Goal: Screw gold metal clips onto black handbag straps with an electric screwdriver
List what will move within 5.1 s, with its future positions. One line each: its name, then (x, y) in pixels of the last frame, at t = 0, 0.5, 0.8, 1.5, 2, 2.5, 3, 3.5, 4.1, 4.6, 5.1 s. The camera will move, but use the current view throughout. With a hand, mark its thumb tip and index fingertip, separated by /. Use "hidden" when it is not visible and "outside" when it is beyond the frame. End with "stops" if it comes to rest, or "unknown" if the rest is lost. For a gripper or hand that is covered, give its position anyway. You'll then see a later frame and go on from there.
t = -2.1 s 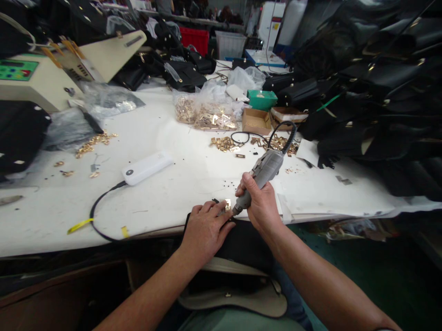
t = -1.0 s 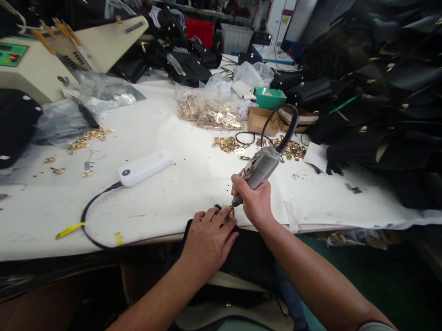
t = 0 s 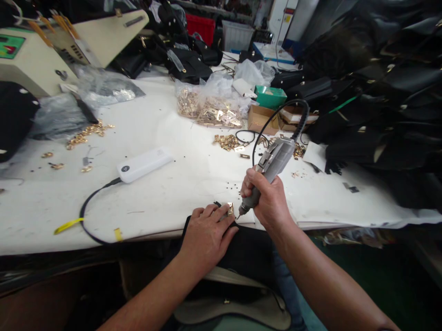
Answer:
grey electric screwdriver: (268, 173) (261, 176) (261, 174) (256, 174) (256, 175) (265, 168) (259, 169) (258, 169) (269, 170) (265, 176) (265, 177)
right hand: (247, 171)/(249, 184) (239, 176)/(243, 189) (239, 177)/(242, 189) (232, 178)/(236, 190) (234, 179)/(238, 189) (244, 165)/(245, 179) (238, 168)/(239, 181) (237, 169)/(238, 182) (245, 169)/(247, 183) (242, 176)/(244, 188) (242, 178)/(244, 189)

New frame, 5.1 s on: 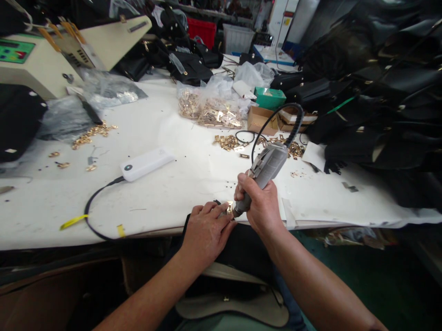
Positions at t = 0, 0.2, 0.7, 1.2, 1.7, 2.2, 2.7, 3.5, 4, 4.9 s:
grey electric screwdriver: (262, 175) (261, 176) (260, 175) (265, 173) (256, 165) (250, 165) (239, 168) (232, 172) (234, 172) (276, 169)
right hand: (240, 175)/(242, 187) (239, 176)/(241, 187) (238, 176)/(240, 189) (243, 172)/(244, 184) (234, 165)/(236, 179) (227, 169)/(233, 181) (220, 179)/(228, 187) (217, 187)/(224, 192) (214, 186)/(224, 192) (245, 177)/(247, 188)

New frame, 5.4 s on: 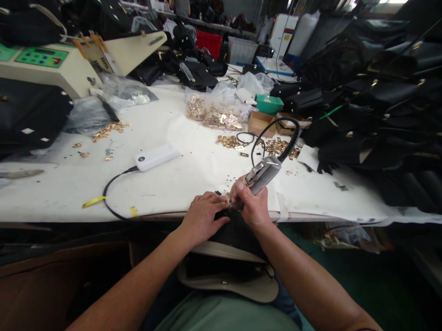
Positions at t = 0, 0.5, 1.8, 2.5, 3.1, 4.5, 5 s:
grey electric screwdriver: (258, 180) (261, 179) (252, 181) (255, 180) (257, 180) (251, 168) (241, 167)
left hand: (227, 219)/(232, 209) (228, 218)/(233, 207) (218, 220)/(221, 216) (222, 216)/(222, 215) (221, 215)/(221, 216) (225, 214)/(231, 205) (225, 214)/(231, 205)
right hand: (237, 184)/(238, 194) (240, 181)/(241, 191) (233, 183)/(232, 194) (238, 180)/(237, 191) (238, 181)/(237, 192) (232, 170)/(235, 182) (220, 172)/(228, 183)

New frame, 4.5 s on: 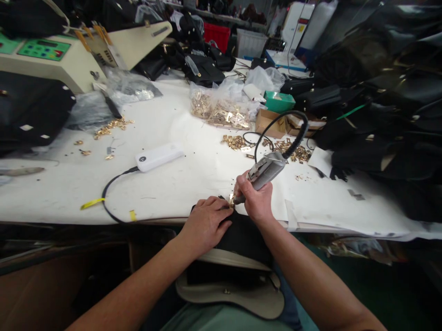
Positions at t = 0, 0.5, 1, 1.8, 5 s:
grey electric screwdriver: (260, 176) (249, 175) (241, 174) (258, 161) (265, 184)
left hand: (229, 222)/(235, 213) (229, 222)/(235, 213) (229, 221)/(235, 213) (227, 220)/(229, 205) unknown
right hand: (238, 177)/(241, 190) (225, 179)/(233, 191) (220, 182)/(231, 190) (252, 173)/(256, 172) (168, 184)/(170, 193)

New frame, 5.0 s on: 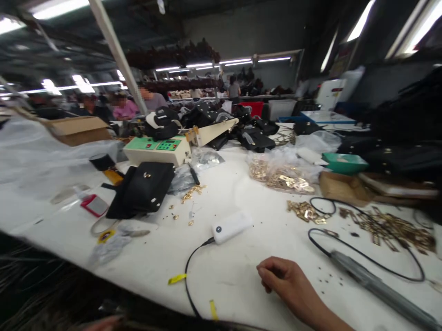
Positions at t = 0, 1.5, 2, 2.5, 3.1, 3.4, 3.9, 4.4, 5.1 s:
black handbag with gold clasp: (142, 189) (171, 226) (266, 283) outside outside outside outside outside outside
right hand: (262, 272)/(262, 282) (292, 290)/(284, 238) outside unknown

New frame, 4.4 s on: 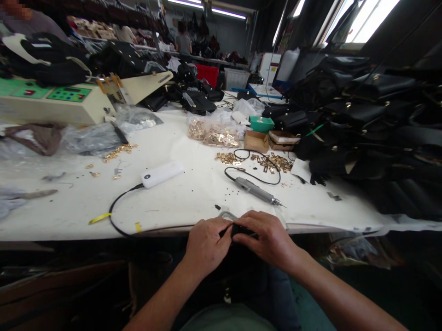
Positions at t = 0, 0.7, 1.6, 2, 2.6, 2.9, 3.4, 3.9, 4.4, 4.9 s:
black handbag with gold clasp: (231, 271) (231, 274) (220, 274) (216, 241) (228, 233) (227, 228) (223, 236) (220, 255) stops
small gold metal clip: hidden hidden hidden hidden (240, 167) (239, 169) (235, 167) (217, 202) (219, 197) (216, 202)
left hand: (231, 227)/(236, 232) (229, 233)/(233, 232) (207, 253)/(216, 247) (210, 211)/(207, 224) (219, 212)/(213, 224) (217, 206)/(218, 215) (217, 205)/(218, 211) stops
right hand: (235, 239)/(232, 226) (234, 236)/(234, 235) (245, 228)/(244, 232) (280, 245)/(274, 241) (245, 171)/(243, 172) (241, 169)/(242, 168) (238, 171)/(235, 169) (218, 204)/(214, 207) (220, 205)/(215, 200) (217, 203)/(218, 203)

